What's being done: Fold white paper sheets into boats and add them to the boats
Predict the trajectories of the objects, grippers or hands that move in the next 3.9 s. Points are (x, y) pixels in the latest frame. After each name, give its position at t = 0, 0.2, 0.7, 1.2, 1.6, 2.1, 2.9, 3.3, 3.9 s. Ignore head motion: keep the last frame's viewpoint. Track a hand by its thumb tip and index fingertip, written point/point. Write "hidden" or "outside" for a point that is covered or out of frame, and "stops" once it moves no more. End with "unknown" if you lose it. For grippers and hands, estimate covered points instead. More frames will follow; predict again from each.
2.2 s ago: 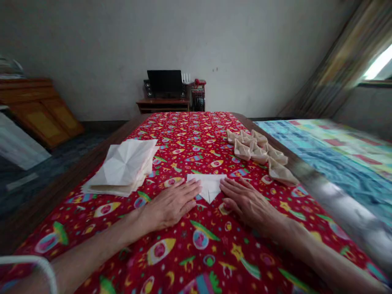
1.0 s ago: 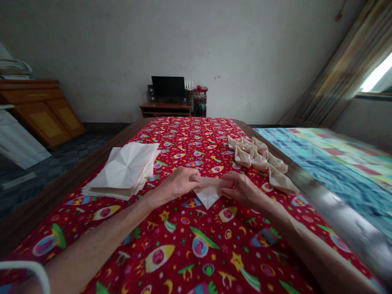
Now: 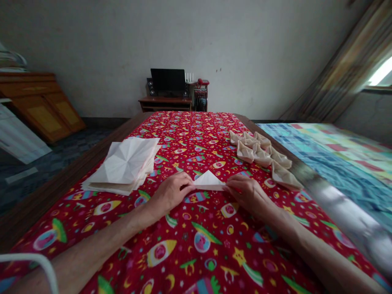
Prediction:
white folded paper sheet: (209, 182) (209, 182) (209, 182) (211, 180) (211, 180) (208, 182) (203, 181) (203, 172) (204, 170)
left hand: (195, 186)/(194, 190) (195, 181)/(191, 188) (194, 181)/(191, 181) (206, 196)/(217, 193) (202, 197)/(214, 194) (180, 196)/(194, 189) (178, 185)/(192, 176) (195, 181)/(194, 168) (205, 175)/(209, 172)
right hand: (226, 188)/(225, 193) (225, 183)/(227, 189) (224, 184)/(230, 190) (224, 184)/(228, 189) (221, 203)/(206, 193) (236, 203)/(221, 196) (212, 187)/(212, 191) (214, 180)/(214, 185) (213, 177)/(214, 175)

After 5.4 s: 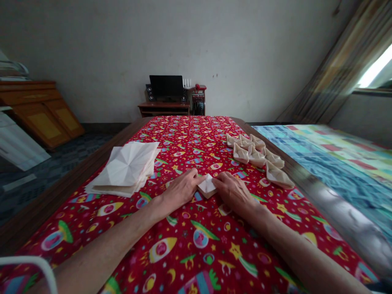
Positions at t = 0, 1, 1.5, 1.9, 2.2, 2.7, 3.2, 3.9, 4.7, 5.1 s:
white folded paper sheet: (207, 185) (209, 185) (207, 185) (207, 185) (208, 186) (208, 186) (206, 186) (207, 186) (206, 176) (210, 180)
left hand: (198, 183)/(209, 179) (202, 191)/(206, 193) (201, 189)/(204, 190) (200, 182)/(199, 185) (201, 181)/(196, 184) (201, 181)/(196, 181) (200, 181)/(198, 178) (195, 178)/(193, 180) (211, 183)/(206, 172) (200, 186)/(204, 181)
right hand: (218, 185)/(216, 187) (218, 187)/(215, 188) (216, 191)/(214, 194) (215, 186)/(217, 192) (216, 183)/(218, 186) (215, 183)/(220, 187) (213, 190)/(208, 189) (222, 196)/(217, 195) (211, 178)/(208, 178) (213, 185)/(212, 183)

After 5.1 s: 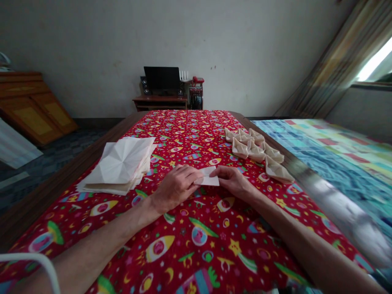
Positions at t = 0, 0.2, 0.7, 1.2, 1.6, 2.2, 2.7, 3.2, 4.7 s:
left hand: (198, 182)/(202, 177) (198, 183)/(204, 176) (203, 190)/(203, 191) (203, 191)/(207, 194) (202, 189)/(205, 188) (200, 179)/(199, 182) (201, 175)/(197, 179) (201, 175)/(197, 177) (207, 201)/(213, 184)
right hand: (212, 181)/(210, 179) (218, 181)/(212, 182) (220, 192)/(214, 192) (215, 193)/(211, 193) (213, 194)/(211, 191) (214, 183)/(215, 188) (217, 182)/(219, 189) (216, 182)/(220, 186) (214, 179)/(219, 184)

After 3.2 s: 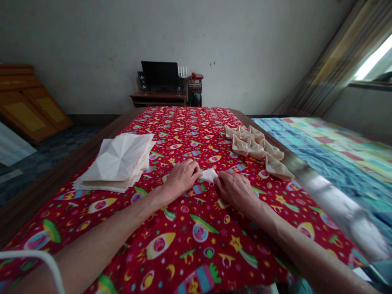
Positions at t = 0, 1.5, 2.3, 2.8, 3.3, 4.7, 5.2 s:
white folded paper sheet: (209, 175) (208, 175) (207, 177) (203, 177) (201, 174) (205, 180) (205, 180)
left hand: (201, 172)/(198, 174) (208, 198)/(213, 182) (200, 196)/(207, 183) (192, 180)/(199, 171) (192, 178)/(195, 164) (199, 177)/(201, 176) (201, 186)/(202, 187)
right hand: (217, 179)/(220, 183) (214, 176)/(220, 181) (220, 189)/(215, 190) (213, 180)/(212, 182) (211, 177)/(211, 180) (216, 179)/(213, 180) (216, 186)/(210, 183)

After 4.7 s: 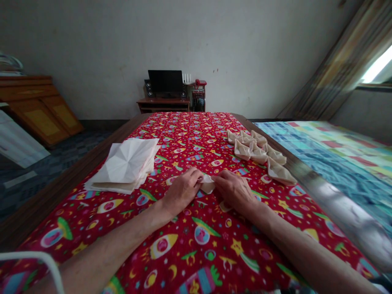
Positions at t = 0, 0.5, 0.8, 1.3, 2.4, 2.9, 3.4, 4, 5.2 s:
white folded paper sheet: (207, 184) (207, 184) (206, 183) (206, 184) (206, 185) (206, 184) (204, 174) (205, 178) (202, 185)
left hand: (201, 181)/(203, 180) (202, 189)/(204, 190) (200, 185)/(200, 187) (200, 181)/(198, 186) (205, 180)/(198, 186) (197, 182)/(192, 185) (203, 180)/(197, 183) (200, 181)/(199, 183) (196, 182)/(195, 187)
right hand: (217, 183)/(215, 184) (218, 190)/(212, 186) (216, 185)/(214, 187) (212, 182)/(214, 183) (209, 180)/(214, 184) (212, 182)/(215, 184) (208, 183)/(213, 189) (210, 183)/(207, 180) (209, 183)/(211, 186)

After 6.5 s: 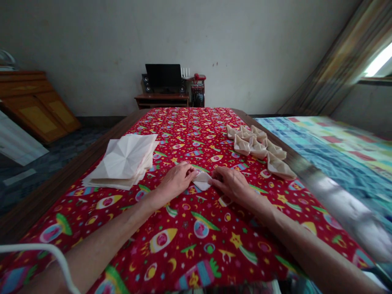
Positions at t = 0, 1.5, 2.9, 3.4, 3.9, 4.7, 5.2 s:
white folded paper sheet: (203, 180) (202, 170) (207, 177) (204, 177) (201, 176) (197, 167) (202, 174)
left hand: (197, 171)/(195, 175) (184, 166)/(184, 170) (197, 190)/(208, 179) (194, 194)/(201, 183) (191, 177)/(196, 174) unknown
right hand: (211, 181)/(214, 181) (220, 167)/(219, 171) (215, 174)/(213, 171) (222, 195)/(204, 183) unknown

